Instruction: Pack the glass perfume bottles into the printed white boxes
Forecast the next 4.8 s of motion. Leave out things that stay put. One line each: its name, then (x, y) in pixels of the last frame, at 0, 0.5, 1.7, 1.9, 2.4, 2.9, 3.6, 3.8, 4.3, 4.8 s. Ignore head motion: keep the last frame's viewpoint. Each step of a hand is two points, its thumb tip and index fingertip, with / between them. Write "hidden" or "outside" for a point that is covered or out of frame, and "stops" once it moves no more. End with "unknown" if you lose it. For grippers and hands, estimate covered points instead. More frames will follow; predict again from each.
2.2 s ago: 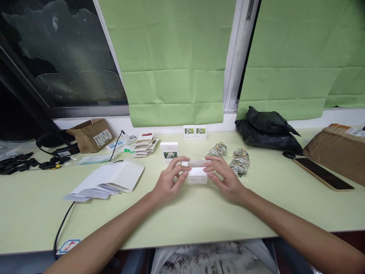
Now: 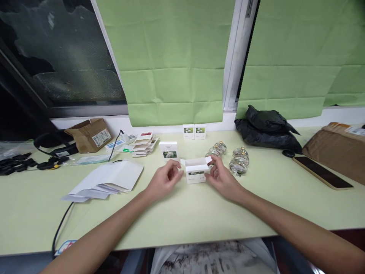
open white printed box: (196, 172) (192, 165) (192, 159) stops
left hand: (182, 172)/(179, 170) (184, 170)/(182, 168) (183, 169)/(183, 163) (182, 169)/(180, 173) (182, 175)/(172, 182) (184, 175)/(172, 181) (184, 176)/(172, 181) (184, 176)/(172, 181) (183, 176)/(172, 181) (174, 179)/(171, 180)
right hand: (207, 175)/(208, 158) (205, 174)/(201, 169) (204, 175)/(200, 163) (207, 175)/(205, 173) (204, 183)/(208, 188) (206, 185)/(214, 185) (213, 183)/(219, 189) (213, 182)/(210, 190) (214, 181)/(222, 184) (217, 180)/(211, 180)

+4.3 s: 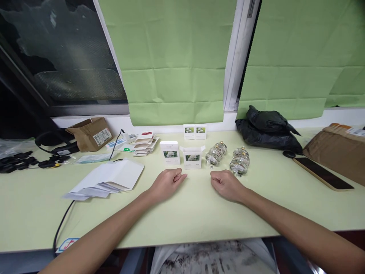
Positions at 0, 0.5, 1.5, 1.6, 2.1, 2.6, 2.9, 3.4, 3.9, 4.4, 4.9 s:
left hand: (184, 175)/(173, 180) (175, 178)/(172, 179) (168, 181)/(172, 180) (169, 179)/(174, 180) (173, 176)/(180, 181) (177, 178)/(182, 179) (178, 175)/(186, 176) (176, 175)/(187, 176) (175, 177)/(186, 180) (170, 178)/(176, 184) (175, 178)/(182, 181)
right hand: (215, 181)/(222, 184) (217, 179)/(211, 180) (222, 184)/(216, 188) (221, 183)/(216, 189) (215, 179)/(208, 184) (215, 176)/(210, 181) (216, 176)/(205, 175) (219, 179)/(206, 178) (221, 176)/(212, 177) (219, 173)/(210, 171) (215, 174)/(207, 174)

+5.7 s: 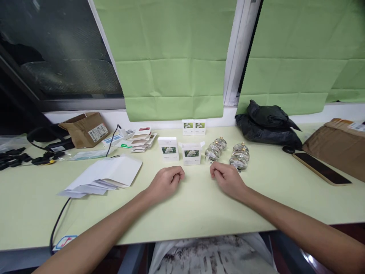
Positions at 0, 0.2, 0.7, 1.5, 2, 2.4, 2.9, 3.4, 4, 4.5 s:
glass perfume bottle: (212, 153) (212, 153) (212, 153) (212, 153) (212, 153) (212, 153) (212, 153) (212, 153) (212, 154) (200, 165)
left hand: (174, 177)/(180, 181) (174, 176)/(181, 181) (173, 175)/(179, 179) (172, 175)/(178, 180) (166, 176)/(170, 181) (166, 180)/(168, 184) (166, 175)/(173, 178) (172, 172)/(179, 177) (174, 172)/(181, 179) (187, 178)/(188, 165)
right hand: (218, 172)/(213, 176) (215, 171)/(209, 167) (218, 170)/(217, 173) (216, 171)/(223, 182) (218, 171)/(212, 174) (221, 176)/(212, 178) (222, 174)/(217, 177) (217, 160)/(216, 151) (215, 156)/(213, 150) (208, 168)/(204, 159)

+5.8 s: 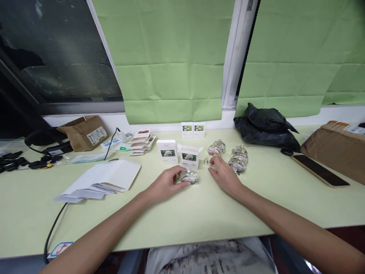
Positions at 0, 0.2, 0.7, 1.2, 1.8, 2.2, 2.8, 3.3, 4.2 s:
small silver spray nozzle: hidden (210, 166) (205, 167) (200, 173) stops
left hand: (189, 182)/(188, 175) (191, 183)/(191, 176) (194, 183)/(195, 175) (192, 181)/(197, 175) (192, 181)/(194, 177) (192, 183)/(193, 176) (192, 181)/(194, 177) stops
right hand: (212, 168)/(210, 166) (211, 168)/(209, 168) (207, 169)/(204, 167) (204, 172)/(200, 169) (203, 173)/(199, 171) (205, 174)/(199, 174) (204, 175)/(200, 174) stops

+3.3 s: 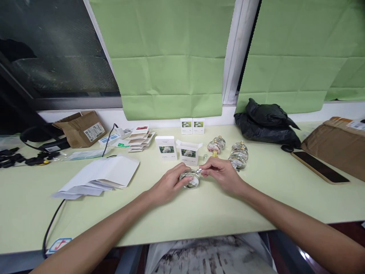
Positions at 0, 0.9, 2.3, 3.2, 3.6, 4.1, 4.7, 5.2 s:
glass perfume bottle: (190, 179) (190, 180) (188, 176) (183, 171) (182, 170) (182, 170) (187, 174) (190, 177)
small silver spray nozzle: (199, 171) (199, 171) (196, 170) (182, 163) (182, 162) (181, 162) hidden hidden
clear perfume cap: (205, 158) (205, 158) (205, 158) (205, 158) (205, 158) (205, 161) (202, 161) (199, 166)
left hand: (192, 177)/(194, 174) (192, 176)/(195, 175) (190, 178)/(192, 172) (182, 173)/(181, 169) (183, 175)/(180, 166) (184, 174)/(182, 168) (189, 179)/(191, 171) (192, 182)/(193, 174)
right hand: (203, 171)/(200, 171) (202, 172)/(202, 171) (201, 171)/(197, 170) (208, 167)/(206, 152) (208, 165)/(205, 152) (208, 164)/(206, 162) (206, 165)/(204, 158) (204, 171)/(199, 160)

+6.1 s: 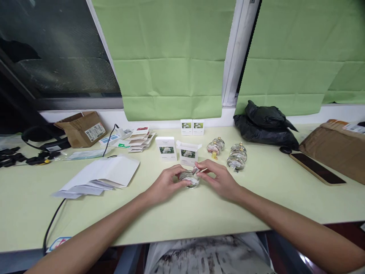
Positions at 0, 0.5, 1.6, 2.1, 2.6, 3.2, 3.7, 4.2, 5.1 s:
glass perfume bottle: (190, 180) (173, 167) (166, 165) (170, 168) (171, 168) (173, 170) (173, 168) stops
clear perfume cap: (196, 171) (172, 158) (164, 157) (168, 159) (170, 159) (173, 161) (172, 160) stops
left hand: (192, 182)/(193, 176) (175, 171)/(168, 170) (167, 169)/(160, 168) (172, 171)/(166, 169) (176, 171)/(172, 166) (178, 173)/(172, 170) (178, 173)/(171, 169) (176, 171)/(169, 167) (180, 177)/(179, 177)
right hand: (200, 176)/(194, 166) (199, 183)/(193, 179) (198, 174)/(191, 166) (199, 171)/(194, 166) (200, 171)/(196, 170) (201, 170)/(200, 169) (200, 171)/(199, 170) (203, 175)/(200, 172) (233, 151)/(237, 150)

